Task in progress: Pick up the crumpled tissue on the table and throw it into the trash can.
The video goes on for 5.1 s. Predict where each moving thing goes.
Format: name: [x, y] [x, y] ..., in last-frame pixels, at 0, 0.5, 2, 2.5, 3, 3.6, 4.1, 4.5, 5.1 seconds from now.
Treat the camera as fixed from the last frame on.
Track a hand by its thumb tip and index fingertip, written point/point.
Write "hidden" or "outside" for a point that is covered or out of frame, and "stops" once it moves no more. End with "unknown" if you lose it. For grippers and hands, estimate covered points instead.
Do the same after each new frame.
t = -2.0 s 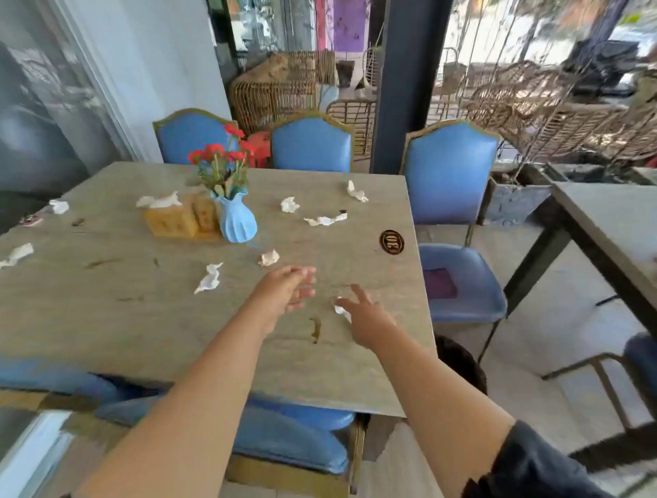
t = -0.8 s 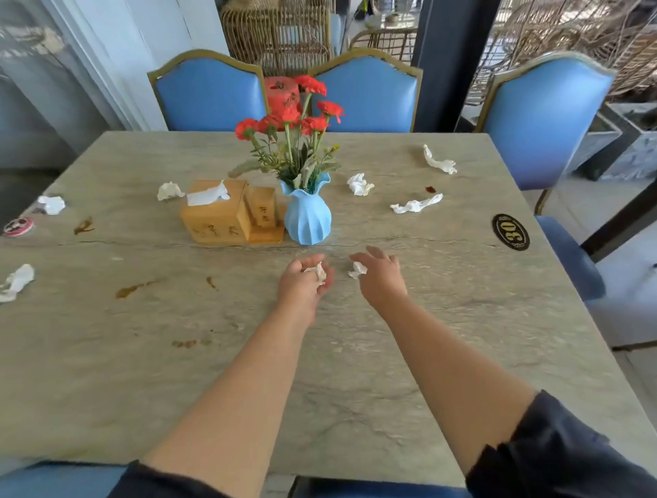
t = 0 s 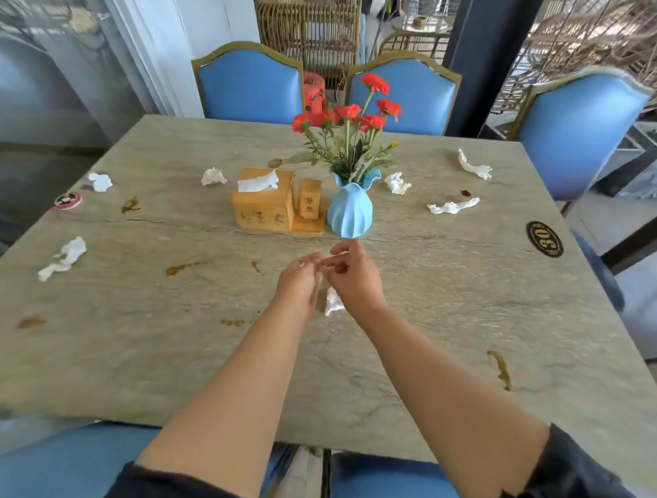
crumpled white tissue: [310, 280] [263, 289] [23, 270] [73, 225] [117, 185] [133, 175] [54, 180] [45, 182] [34, 186]
twisted white tissue: [334, 301] [311, 292] hidden hidden hidden hidden hidden hidden hidden
long crumpled white tissue: [64, 259] [64, 259] [62, 255] [66, 220] hidden hidden hidden hidden hidden
balled-up off-white tissue: [214, 177] [214, 177] [214, 177] [214, 177] [214, 177] [169, 172] hidden hidden hidden
balled-up white tissue: [100, 182] [100, 182] [100, 182] [100, 182] [100, 182] [100, 182] [100, 182] [100, 188] [71, 179]
left hand: [318, 261]/[323, 258] [256, 284]/[267, 267] [26, 257]/[27, 248] [66, 213]/[67, 207] [129, 176]/[126, 175] [144, 162]/[147, 156] [72, 172]/[71, 166] [62, 179]/[58, 168] [67, 179]/[63, 167]
right hand: [332, 269]/[334, 254] [321, 301]/[312, 294] [60, 267]/[67, 247] [72, 224]/[64, 214] [171, 182]/[168, 175] [175, 173]/[174, 167] [76, 179]/[86, 163] [102, 184]/[93, 177] [68, 181]/[72, 177]

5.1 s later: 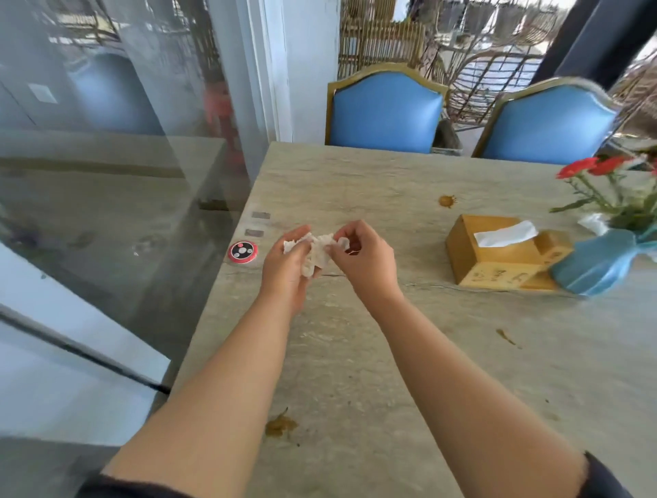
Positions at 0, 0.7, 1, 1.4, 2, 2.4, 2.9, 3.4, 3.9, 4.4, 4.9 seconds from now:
crumpled white tissue: [307, 257] [526, 329] outside outside outside outside outside outside outside stops
left hand: [312, 240]/[310, 227] outside outside outside outside outside outside outside outside outside outside
right hand: [331, 246]/[336, 241] outside outside outside outside outside outside outside outside outside outside

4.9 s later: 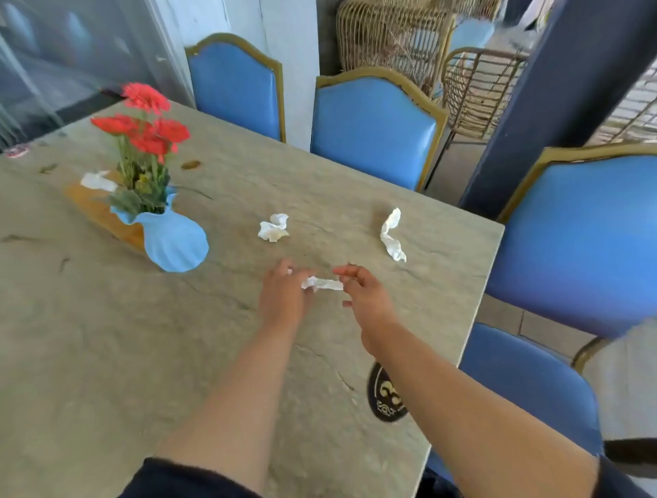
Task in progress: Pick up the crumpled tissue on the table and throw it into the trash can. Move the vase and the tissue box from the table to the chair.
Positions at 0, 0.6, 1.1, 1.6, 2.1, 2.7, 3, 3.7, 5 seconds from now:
long thin twisted white tissue: [321, 283] [298, 264] [315, 247] [345, 242] [428, 259] [476, 335] [535, 433] outside hidden
curved twisted white tissue: [391, 235] [391, 235] [391, 235] [391, 235] [397, 237] [452, 308] [500, 418] hidden hidden
left hand: [311, 288]/[315, 279] [295, 252]/[292, 250] [271, 233]/[288, 221] [342, 222]/[342, 224] [387, 249]/[391, 239] [473, 315]/[458, 307] [503, 440]/[512, 417] outside [140, 433]/[149, 412]
right hand: [348, 280]/[334, 271] [303, 251]/[292, 255] [318, 241]/[306, 227] [348, 222]/[337, 219] [432, 235]/[425, 235] [464, 295]/[463, 300] [535, 416]/[537, 407] outside [224, 417]/[211, 407]

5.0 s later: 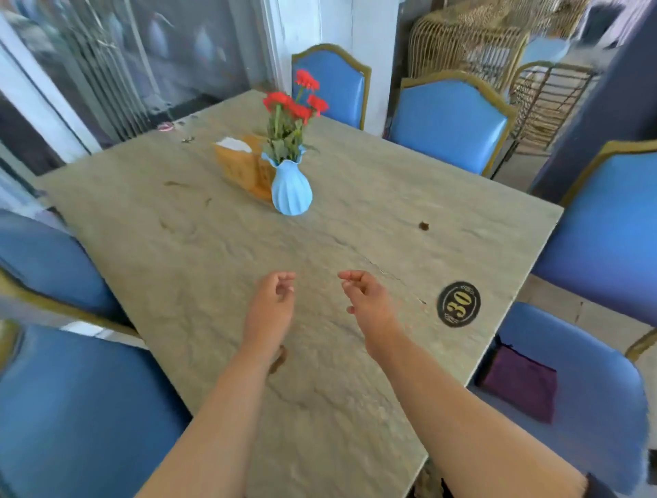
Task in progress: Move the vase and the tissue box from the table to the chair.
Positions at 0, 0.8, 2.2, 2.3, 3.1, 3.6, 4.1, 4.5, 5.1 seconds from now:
blue vase with red flowers: [291, 187] [289, 186] [520, 308] [564, 316] [568, 322] [555, 332] stops
left hand: [289, 291]/[295, 279] [279, 237]/[264, 220] [484, 314]/[503, 311] [525, 322]/[542, 316] [560, 324]/[563, 310] [539, 337]/[537, 324] [565, 343]/[575, 334] [383, 396]/[402, 381] [128, 304]/[138, 287]
right hand: [347, 286]/[339, 278] [283, 206]/[308, 176] [487, 330]/[552, 295] [527, 338]/[596, 305] [553, 336]/[575, 326] [546, 347]/[563, 334] [586, 357]/[588, 339] [483, 418]/[466, 400] [252, 311]/[251, 294]

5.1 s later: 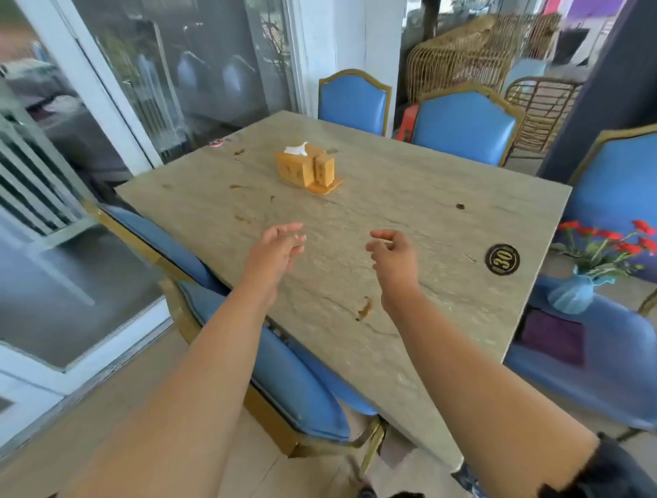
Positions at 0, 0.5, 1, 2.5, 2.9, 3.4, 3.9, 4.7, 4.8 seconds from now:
wooden tissue box: [305, 168] [305, 168] [305, 168] [296, 157] [265, 178] [292, 238] [525, 357] outside outside
left hand: [300, 237]/[305, 226] [210, 198]/[217, 189] [194, 180]/[199, 171] [278, 145]/[284, 142] [238, 164]/[247, 160] [256, 219]/[268, 206] [489, 334]/[482, 309] outside/[654, 329] outside/[655, 323]
right hand: [379, 244]/[374, 234] [273, 204]/[273, 195] [249, 189]/[254, 182] [290, 158]/[309, 160] [254, 177]/[283, 177] [270, 246]/[311, 248] [544, 390]/[603, 391] outside outside

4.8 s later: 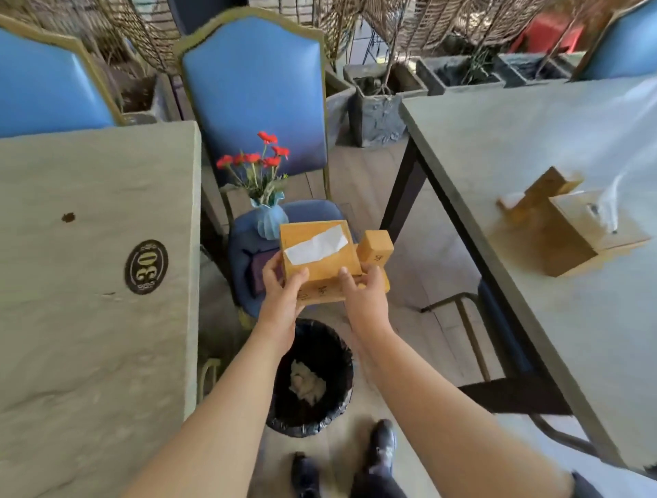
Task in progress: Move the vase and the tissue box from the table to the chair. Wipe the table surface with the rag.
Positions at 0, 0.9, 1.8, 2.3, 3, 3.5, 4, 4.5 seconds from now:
wooden tissue box: [322, 261] [324, 242] [329, 238] stops
purple rag: [261, 271] [261, 271] [261, 271] [261, 271] [289, 261] [216, 282] [113, 411] [102, 359]
left hand: [307, 268]/[285, 252] [342, 248]/[300, 263] [319, 249]/[310, 239] [281, 269]/[286, 260] [282, 255]/[284, 258] [193, 277]/[202, 261] [77, 440]/[43, 423] [21, 372]/[25, 342]
right hand: [347, 264]/[354, 265] [344, 230]/[336, 222] [342, 230]/[344, 217] [319, 257]/[304, 246] [303, 272]/[301, 243] [229, 275]/[227, 262] [95, 372]/[92, 366] [89, 339]/[86, 306]

